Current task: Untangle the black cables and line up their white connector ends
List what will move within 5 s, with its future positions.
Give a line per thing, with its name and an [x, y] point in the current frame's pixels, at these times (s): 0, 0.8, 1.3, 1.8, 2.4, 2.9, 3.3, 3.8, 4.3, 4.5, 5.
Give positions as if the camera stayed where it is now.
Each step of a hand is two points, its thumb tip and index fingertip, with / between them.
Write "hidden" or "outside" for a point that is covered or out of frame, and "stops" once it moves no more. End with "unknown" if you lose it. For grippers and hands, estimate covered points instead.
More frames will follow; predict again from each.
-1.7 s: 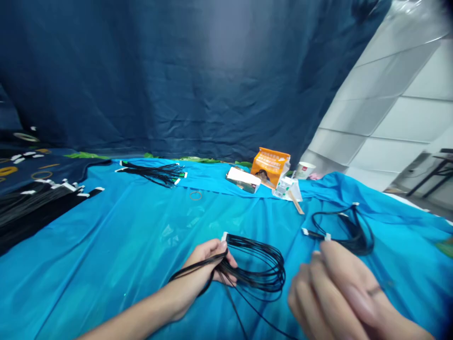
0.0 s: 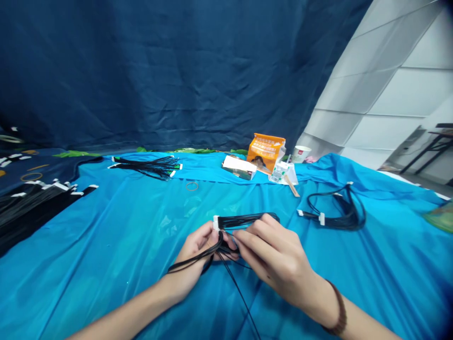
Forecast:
black cable bundle with white connector: [224, 242] [224, 243] [225, 245] [224, 246] [224, 245] [222, 244] [224, 247] [225, 246] [219, 234] [212, 227] [211, 228]
left hand: [220, 230]/[231, 230] [221, 233]/[233, 227] [222, 235]/[234, 231] [222, 232]/[224, 245] [224, 231]/[225, 246] [220, 234]/[226, 239] [222, 235]/[226, 243] [222, 236]/[227, 244] [215, 224]/[220, 229] [208, 218]/[211, 221] [207, 216]/[212, 222]
right hand: [241, 244]/[236, 243] [241, 245]/[236, 246] [239, 243]/[236, 248] [241, 246]/[235, 247] [240, 247]/[233, 246] [240, 247]/[237, 252] [242, 245]/[240, 252] [241, 245]/[239, 251] [261, 224]/[256, 224] [275, 212]/[270, 214] [262, 216]/[258, 217]

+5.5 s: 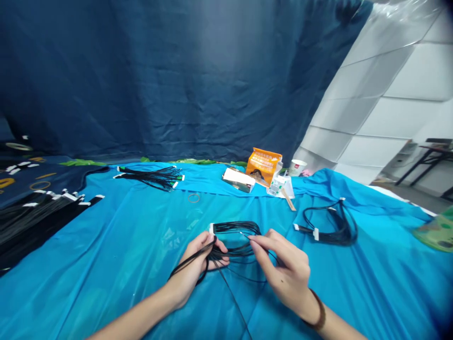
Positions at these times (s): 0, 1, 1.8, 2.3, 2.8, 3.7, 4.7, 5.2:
black cable bundle with white connector: [219, 248] [226, 259] [226, 262] [226, 262] [225, 261] stops
left hand: [215, 236]/[222, 247] [225, 246]/[232, 256] [224, 248]/[230, 255] [225, 249]/[229, 261] [227, 248]/[229, 262] [223, 248]/[231, 252] [223, 247]/[230, 252] [222, 247]/[227, 252]
right hand: [254, 246]/[249, 242] [240, 255]/[238, 256] [241, 261]/[237, 264] [241, 261]/[237, 265] [240, 261]/[236, 263] [239, 260]/[232, 260] stops

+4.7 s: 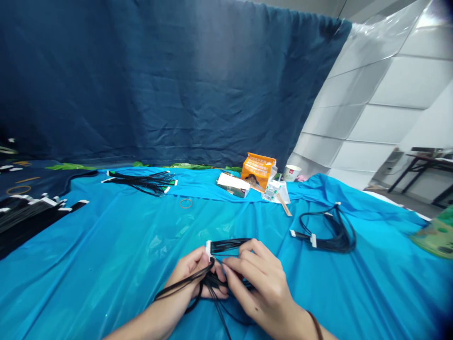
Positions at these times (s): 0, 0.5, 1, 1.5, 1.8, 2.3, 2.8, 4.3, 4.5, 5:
black cable bundle with white connector: [213, 269] [213, 270] [214, 270] [215, 270] [216, 273] [216, 276] [212, 270] [200, 246] [198, 245] [214, 269]
left hand: [214, 256]/[222, 262] [213, 256]/[220, 262] [214, 256]/[222, 261] [214, 256]/[220, 267] [215, 254]/[222, 269] [217, 257]/[221, 273] [209, 252]/[215, 261] [194, 237]/[196, 241] [193, 236]/[196, 239] [213, 251]/[220, 264]
right hand: [229, 270]/[223, 270] [229, 269]/[223, 271] [230, 269]/[223, 271] [230, 271]/[223, 272] [230, 271]/[228, 277] [230, 272]/[229, 280] [238, 259]/[232, 257] [273, 230]/[271, 227] [268, 230]/[265, 238] [240, 268]/[236, 267]

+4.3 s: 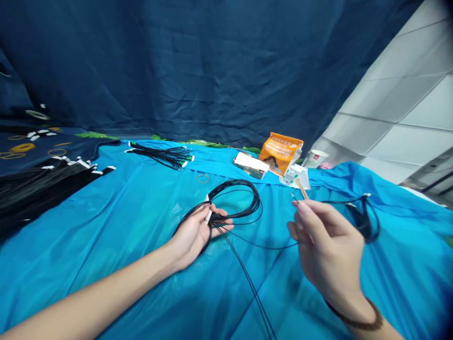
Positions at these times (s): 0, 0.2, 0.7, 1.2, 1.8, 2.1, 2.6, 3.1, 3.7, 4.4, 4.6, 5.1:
black cable bundle with white connector: [221, 215] [219, 214] [234, 236] [238, 242] [238, 242] [238, 242] [238, 245] [239, 245] [239, 246] [216, 205] [217, 206] [221, 214]
left hand: [213, 207]/[215, 211] [212, 207]/[215, 209] [233, 221]/[238, 233] [238, 228]/[241, 241] [238, 228]/[246, 237] [239, 228]/[249, 235] [238, 231]/[249, 237] [238, 229]/[243, 241] [239, 233]/[241, 246] [209, 198]/[211, 200] [210, 200]/[211, 203] [216, 207]/[218, 210]
right hand: [302, 208]/[298, 206] [298, 207]/[291, 215] [261, 238]/[258, 237] [251, 241]/[249, 244] [252, 241]/[248, 244] [251, 239]/[247, 243] [251, 239]/[247, 244] [250, 240]/[246, 246] [248, 243]/[242, 246] [255, 221]/[250, 214] [256, 227]/[247, 223] [240, 247]/[229, 242]

